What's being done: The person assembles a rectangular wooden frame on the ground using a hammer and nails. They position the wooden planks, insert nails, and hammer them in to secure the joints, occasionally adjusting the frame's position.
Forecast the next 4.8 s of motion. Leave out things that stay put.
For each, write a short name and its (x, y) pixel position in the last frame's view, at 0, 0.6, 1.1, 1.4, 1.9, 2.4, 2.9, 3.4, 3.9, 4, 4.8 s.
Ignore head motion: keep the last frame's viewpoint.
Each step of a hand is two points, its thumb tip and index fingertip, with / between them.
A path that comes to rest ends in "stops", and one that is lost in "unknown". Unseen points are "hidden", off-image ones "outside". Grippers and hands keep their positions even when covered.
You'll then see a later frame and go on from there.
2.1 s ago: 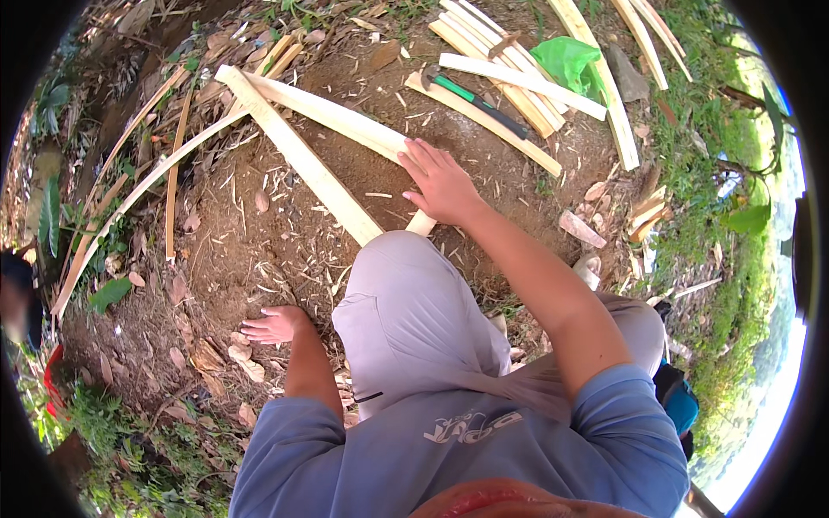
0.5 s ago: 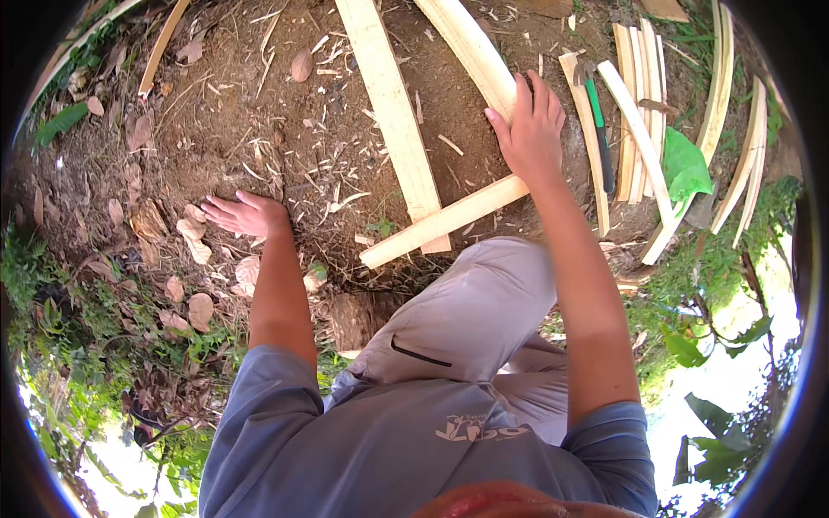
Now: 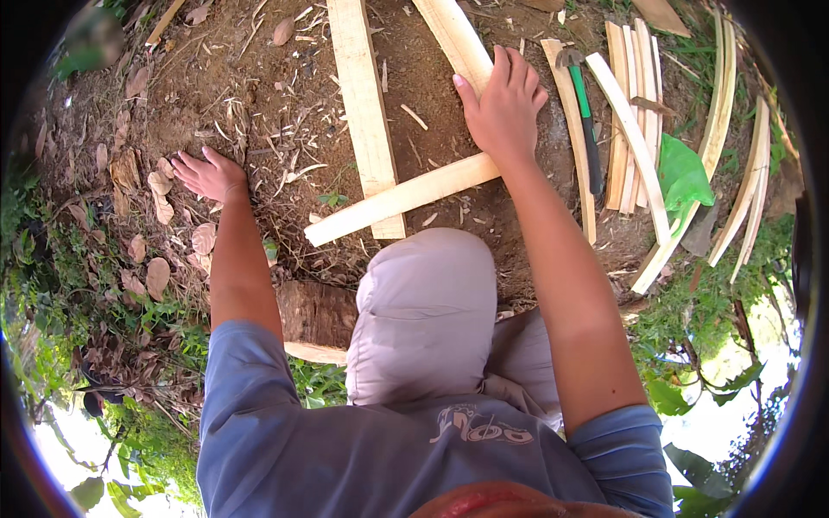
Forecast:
L-shaped wooden frame section: (477, 71) (477, 74) (495, 101) (536, 129) (580, 130) (582, 130) (604, 147) stops
wide pale wooden plank: (364, 104) (364, 104) (361, 63) (346, 78) (349, 104) (344, 90) (360, 65) (345, 65) stops
left hand: (206, 145)/(178, 152) (276, 121)/(263, 125) (393, 147)/(354, 144) (389, 149)/(359, 145) (401, 160)/(366, 178) (399, 165)/(373, 176) (386, 143)/(357, 159) (251, 242)/(238, 246) (292, 327)/(300, 276) (325, 326)/(325, 289) (315, 200)/(323, 193)
right hand: (460, 78)/(501, 50) (446, 88)/(482, 51) (466, 164)/(481, 134) (507, 190)/(527, 152) (543, 182)/(566, 154) (546, 180)/(568, 149) (620, 254)/(648, 228) (641, 286)/(640, 283) (647, 159)/(645, 152) (643, 158)/(643, 153) (677, 197)/(672, 194)

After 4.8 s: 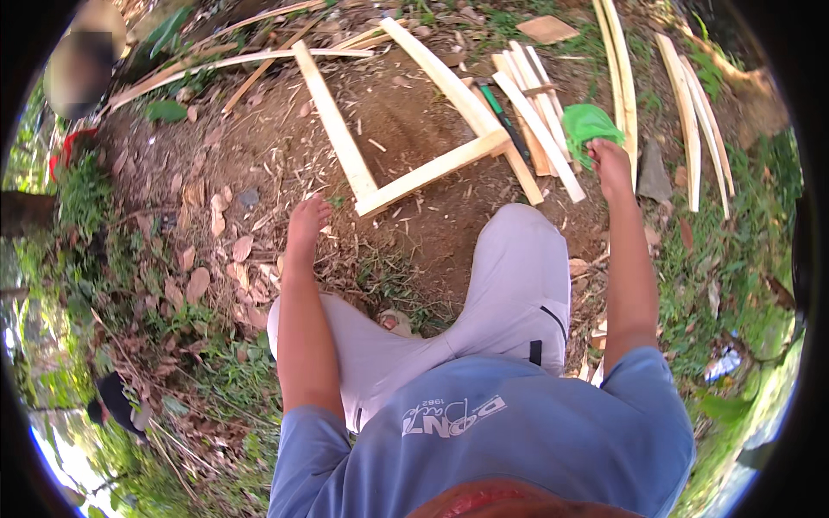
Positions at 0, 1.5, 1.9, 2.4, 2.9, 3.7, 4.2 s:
L-shaped wooden frame section: (482, 122) (467, 93) (463, 94) (466, 94) (465, 90) stops
small metal nail: hidden (440, 152) hidden hidden hidden (409, 163) (386, 172)
left hand: (318, 194)/(325, 199) (404, 182)/(387, 190) (398, 195)/(362, 164) (395, 195)/(372, 164) (396, 192)/(380, 169) (398, 194)/(378, 164) (395, 193)/(377, 178)
right hand: (593, 142)/(588, 143) (438, 152)/(442, 150) (409, 177)/(409, 172) (415, 179)/(412, 175) (417, 174)/(414, 170) (411, 164)/(412, 159) (391, 172)/(388, 166)

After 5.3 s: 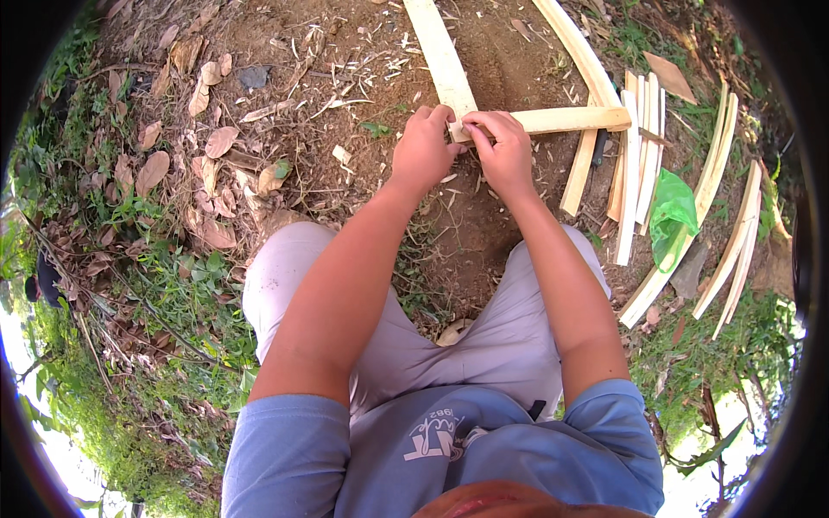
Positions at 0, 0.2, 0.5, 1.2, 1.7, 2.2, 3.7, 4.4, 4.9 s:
wide pale wooden plank: (439, 52) (440, 53) (430, 30) stops
green and black claw hammer: (600, 142) (600, 142) (600, 142) (604, 129) (629, 120) (649, 151) (509, 160) (519, 155) (499, 172)
small metal nail: (462, 124) (459, 124) (447, 112) (455, 121) hidden hidden hidden hidden hidden
left hand: (461, 149)/(448, 121) (458, 145)/(448, 113) (461, 132)/(460, 102) (454, 125)/(451, 110) (454, 128)/(453, 114) (456, 127)/(451, 111) (466, 129)/(452, 100) (465, 130)/(450, 105) (465, 132)/(449, 106)
right hand: (470, 127)/(469, 121) (474, 127)/(466, 119) (488, 135)/(466, 116) (594, 144)/(606, 152) (625, 142)/(634, 146) (636, 199)/(624, 197) (521, 239)/(524, 225) (521, 240)/(526, 229) (512, 244)/(518, 230)

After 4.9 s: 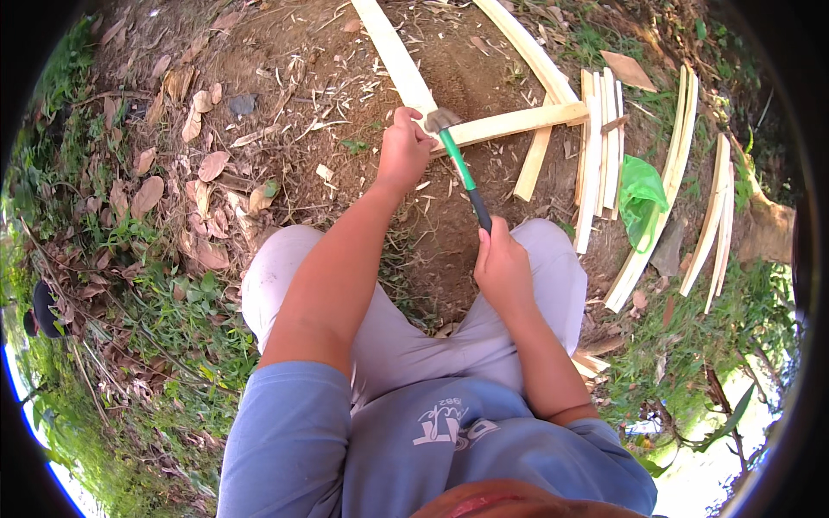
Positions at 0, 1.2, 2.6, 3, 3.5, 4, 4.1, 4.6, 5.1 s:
L-shaped wooden frame section: (561, 91) (561, 91) (561, 91) (561, 91) (552, 81) (562, 68) (561, 67) (562, 66) (583, 99)
green and black claw hammer: (462, 170) (461, 176) (487, 167) (575, 123) (564, 98) (544, 74) (534, 63) (464, 85) (476, 90)
left hand: (433, 143)/(417, 121) (433, 144)/(431, 138) (445, 154)/(435, 148) (402, 134)/(398, 119) (431, 143)/(427, 148) (426, 136)/(419, 155) (412, 138)/(397, 157) (414, 122)/(404, 133) (417, 121)/(415, 127)
right hand: (483, 235)/(488, 223) (484, 237)/(488, 228) (498, 234)/(499, 231) (557, 171)/(553, 178) (540, 111)/(536, 119) (532, 100)/(541, 111) (518, 101)/(531, 108) (484, 122)/(499, 111) (483, 143)/(503, 131)

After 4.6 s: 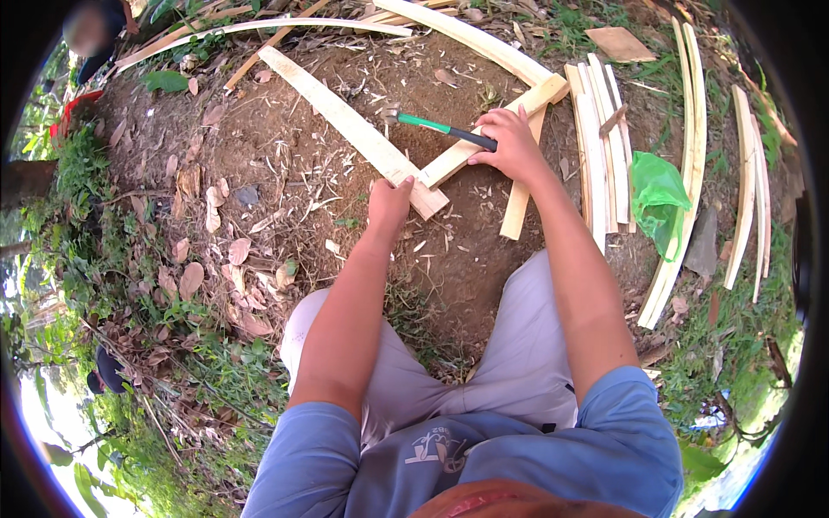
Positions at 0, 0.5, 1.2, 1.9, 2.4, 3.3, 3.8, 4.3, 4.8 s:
L-shaped wooden frame section: (534, 74) (563, 110) (555, 116) (567, 123) (563, 118) (544, 82) (527, 59) (517, 48) (516, 41)
wide pale wooden plank: (352, 126) (361, 125) (401, 106) (393, 98) (386, 93) (389, 62) (387, 49) stops
green and black claw hammer: (440, 128) (451, 133) (448, 120) (449, 135) (446, 136) (422, 62) (416, 39) (421, 33) (425, 35)
left hand: (405, 178)/(400, 189) (407, 177)/(408, 181) (408, 152)/(417, 156) (391, 175)/(386, 188) (408, 175)/(420, 185) (370, 106)/(381, 113) (390, 108)/(370, 91) (416, 86)/(370, 73) (414, 85)/(379, 75)
right hand: (471, 162)/(484, 144) (471, 187)/(490, 168) (461, 177)/(484, 162) (463, 187)/(480, 169) (461, 185)/(482, 172) (433, 111)/(455, 100) (424, 83)/(446, 73) (430, 76)/(448, 72) (439, 76)/(453, 68)

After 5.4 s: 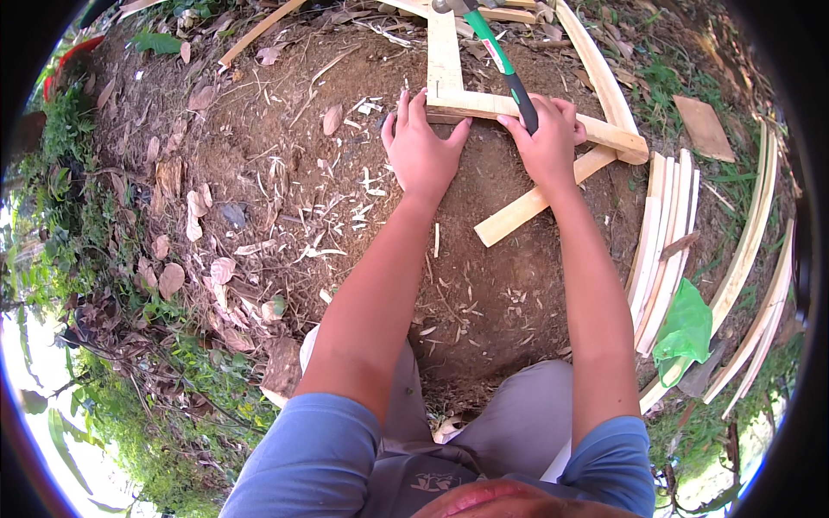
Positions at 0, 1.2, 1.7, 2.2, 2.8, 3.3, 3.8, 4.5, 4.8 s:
wide pale wooden plank: (444, 54) (443, 60) (443, 62) (442, 60) (430, 36) stops
green and black claw hammer: (497, 57) (482, 70) (482, 70) (479, 70) (481, 71) (502, 65) (511, 55) (506, 57) (497, 70)
left hand: (464, 122)/(421, 94) (458, 128)/(415, 98) (459, 129)/(416, 99) (458, 128)/(416, 97) (424, 128)/(387, 102) (518, 147)/(515, 108) (517, 147)/(519, 113) (515, 149)/(520, 112) (513, 151)/(513, 109)
right hand: (500, 120)/(518, 109) (493, 125)/(514, 115) (496, 122)/(514, 116) (497, 120)/(512, 114) (505, 116)/(516, 109) (521, 109)/(525, 113) (524, 105)/(532, 115) (530, 102)/(536, 104) (521, 143)/(532, 149)

